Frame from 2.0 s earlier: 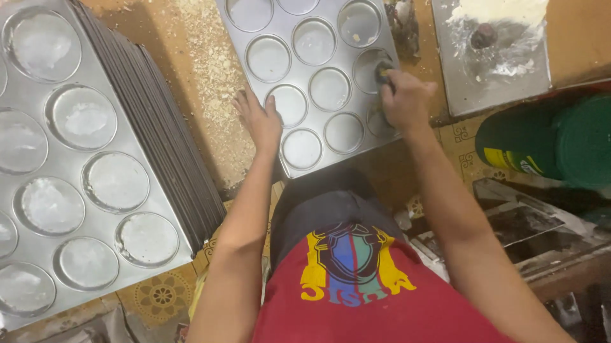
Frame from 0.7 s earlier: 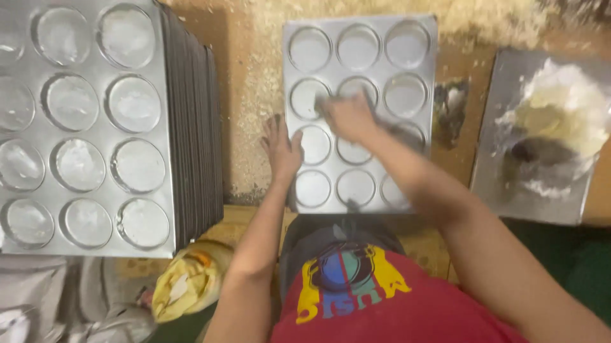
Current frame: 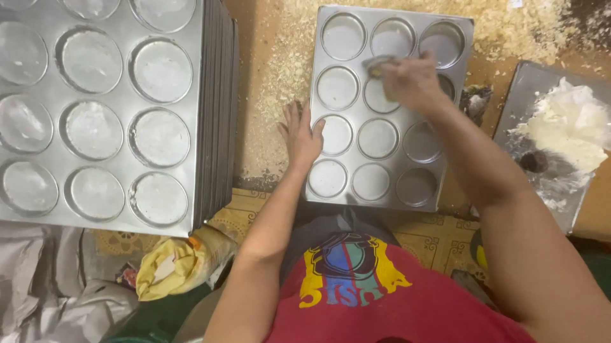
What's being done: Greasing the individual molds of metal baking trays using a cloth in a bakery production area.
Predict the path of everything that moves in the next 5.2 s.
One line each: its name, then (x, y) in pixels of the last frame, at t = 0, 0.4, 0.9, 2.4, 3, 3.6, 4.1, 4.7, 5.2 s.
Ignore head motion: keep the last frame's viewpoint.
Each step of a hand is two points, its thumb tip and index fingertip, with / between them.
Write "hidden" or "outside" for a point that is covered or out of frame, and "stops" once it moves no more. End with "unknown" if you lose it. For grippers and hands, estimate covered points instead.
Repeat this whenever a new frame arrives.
metal twelve-mold baking tray: (387, 111) (387, 111) (387, 111) (387, 111) (399, 120) (430, 44) (362, 120) (380, 132) (377, 123)
blue and yellow wiping cloth: (380, 68) (366, 83) (354, 82) (453, 33) (425, 139) (443, 137) (442, 181) stops
small brown greasing cloth: (535, 161) (535, 161) (535, 161) (535, 161) (535, 161) (535, 161) (535, 161) (536, 120) (417, 199)
left hand: (321, 123)/(307, 103) (324, 123)/(309, 103) (320, 123)/(303, 104) (325, 122)/(308, 103) (353, 119)/(339, 91) (415, 61)/(458, 6) (308, 125)/(301, 106) (334, 184)/(315, 161) (316, 172)/(300, 149)
right hand: (386, 76)/(367, 79) (369, 91)/(372, 84) (357, 81)/(362, 82) (453, 23)/(449, 43) (431, 141)/(437, 132) (444, 143)/(448, 139) (506, 173)/(528, 167) (529, 123)/(535, 122) (425, 202)/(427, 198)

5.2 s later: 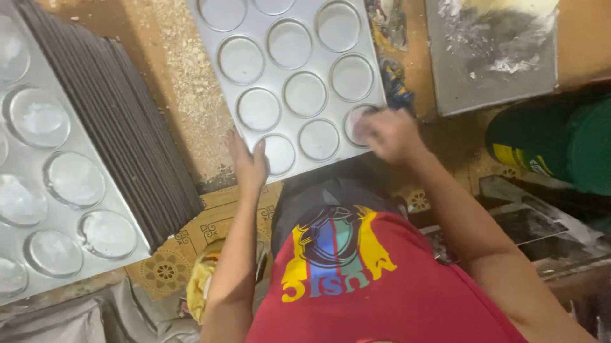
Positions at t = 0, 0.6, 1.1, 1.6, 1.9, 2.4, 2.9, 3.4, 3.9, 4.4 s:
small brown greasing cloth: (365, 122) (354, 66) (338, 61) (337, 65) (334, 68) (331, 69) stops
left hand: (260, 141)/(235, 126) (259, 136)/(231, 122) (253, 140)/(226, 124) (250, 141)/(227, 127) (253, 141)/(225, 126) (257, 139)/(227, 127) (257, 138)/(219, 126) (252, 158)/(215, 159) unknown
right hand: (367, 120)/(368, 116) (344, 81)/(345, 65) (333, 71)/(341, 55) (321, 76)/(326, 68) (322, 76)/(334, 65) (320, 79)/(333, 66) (399, 81)/(402, 51) (504, 91)/(502, 86) outside outside

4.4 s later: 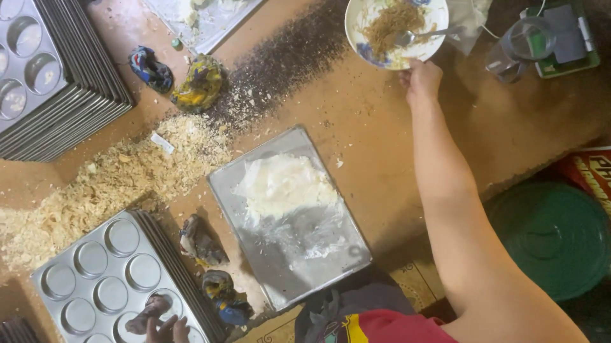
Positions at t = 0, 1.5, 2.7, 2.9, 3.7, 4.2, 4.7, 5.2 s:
blue-patterned bowl of food with spoon: (396, 26) (408, 132) stops
white plastic ice cream tub: hidden (395, 32) outside (125, 341) outside outside outside outside
orange and white tub lid with purple rim: hidden (391, 23) (105, 342) (117, 337) outside outside outside outside
left hand: (182, 318)/(154, 315) (207, 325)/(184, 316) outside/(98, 340) outside/(132, 327) outside/(162, 336) outside outside outside
right hand: (407, 59)/(409, 57) (396, 48)/(406, 30) outside outside outside/(200, 331) (187, 342)/(185, 318) outside/(195, 329) outside

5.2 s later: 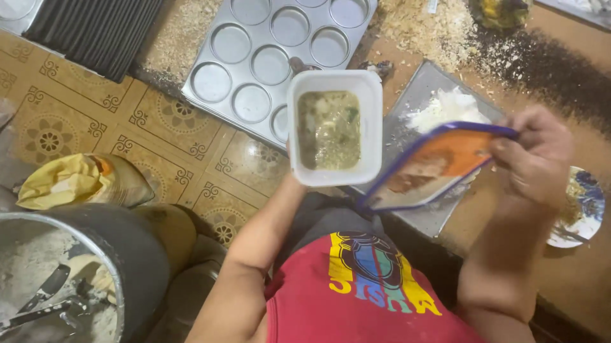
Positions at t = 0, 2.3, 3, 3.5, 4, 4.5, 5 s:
white plastic ice cream tub: (335, 128) (356, 129) (376, 148) (370, 148) (339, 143) (302, 132) (270, 125)
orange and white tub lid with purple rim: (434, 167) (520, 167) (377, 144) (378, 141) (336, 142) (300, 124) (265, 116)
left hand: (330, 173)/(355, 169) (300, 173)/(326, 172) (356, 145)/(386, 144) (325, 137)/(357, 137) (296, 135)/(327, 133) (233, 132)/(280, 113) (200, 124)/(211, 112)
right hand: (491, 141)/(505, 140) (576, 152)/(556, 156) (413, 93)/(425, 93) (398, 122)/(416, 94) (314, 179)/(310, 150) (328, 153)/(335, 133) (278, 135)/(291, 123)

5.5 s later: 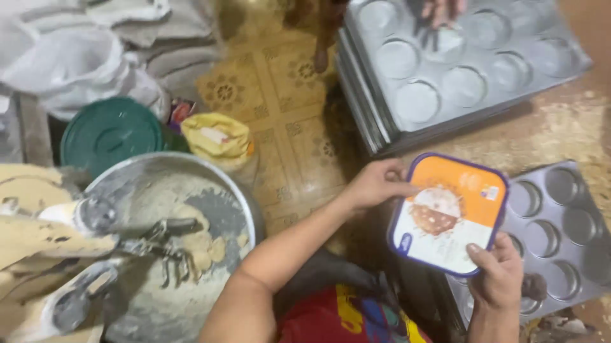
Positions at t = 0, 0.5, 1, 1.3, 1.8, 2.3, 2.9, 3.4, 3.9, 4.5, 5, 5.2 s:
small brown greasing cloth: (534, 286) (534, 286) (534, 286) (534, 286) (534, 286) (534, 286) (534, 286) (534, 286) (551, 308) outside (600, 290) (574, 279)
white plastic ice cream tub: (446, 221) (456, 196) (490, 175) (452, 89) (417, 4) outside hidden hidden hidden hidden hidden hidden
orange and white tub lid with purple rim: (449, 213) (461, 189) (492, 166) (455, 80) outside outside hidden hidden hidden hidden hidden hidden
left hand: (419, 191)/(402, 183) (434, 165)/(418, 159) (401, 158)/(405, 144) (348, 135)/(352, 122) (324, 106)/(329, 98) (342, 106)/(351, 100) (441, 230)/(447, 215) (470, 231)/(464, 201) (459, 209)/(452, 194) (465, 213)/(460, 196) (464, 210)/(472, 191) (461, 205)/(470, 186)
right hand: (471, 250)/(481, 232) (485, 225)/(478, 177) (512, 202)/(506, 161) (469, 105)/(463, 78) outside (418, 139)/(425, 130) (449, 298)/(464, 291) (526, 297)/(551, 305) (549, 304)/(564, 313) outside (584, 285)/(598, 289) (574, 267)/(579, 270)

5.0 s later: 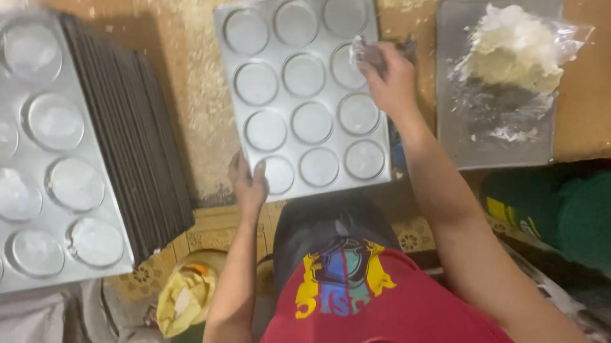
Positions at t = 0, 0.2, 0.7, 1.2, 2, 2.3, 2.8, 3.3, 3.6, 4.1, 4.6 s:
small brown greasing cloth: (368, 54) (356, 64) (356, 14) outside (249, 80) (297, 75) (497, 66) (484, 72) (354, 114) (298, 130) (265, 177)
left hand: (263, 164)/(243, 148) (257, 165)/(237, 150) (261, 168)/(243, 154) (259, 168)/(242, 153) (258, 168)/(238, 151) (261, 165)/(242, 152) (252, 181)/(230, 171) (260, 188)/(253, 179) (256, 200)/(244, 180) (257, 199)/(246, 178) (258, 196)/(248, 176)
right hand: (358, 73)/(365, 60) (342, 66)/(347, 56) (343, 28)/(345, 15) (316, 15)/(321, 3) (241, 84)/(245, 74) (282, 89)/(282, 75) (485, 69)/(492, 66) (477, 72)/(485, 69) (346, 125)/(352, 108) (285, 140)/(288, 133) (260, 196)/(259, 186)

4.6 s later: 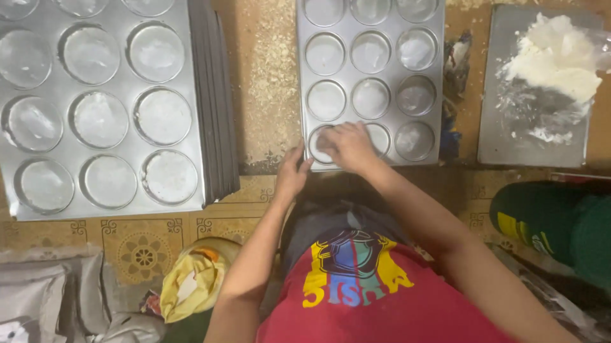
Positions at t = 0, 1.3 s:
small brown greasing cloth: (327, 143) (315, 113)
right hand: (322, 159)/(321, 149) (316, 121)/(317, 113)

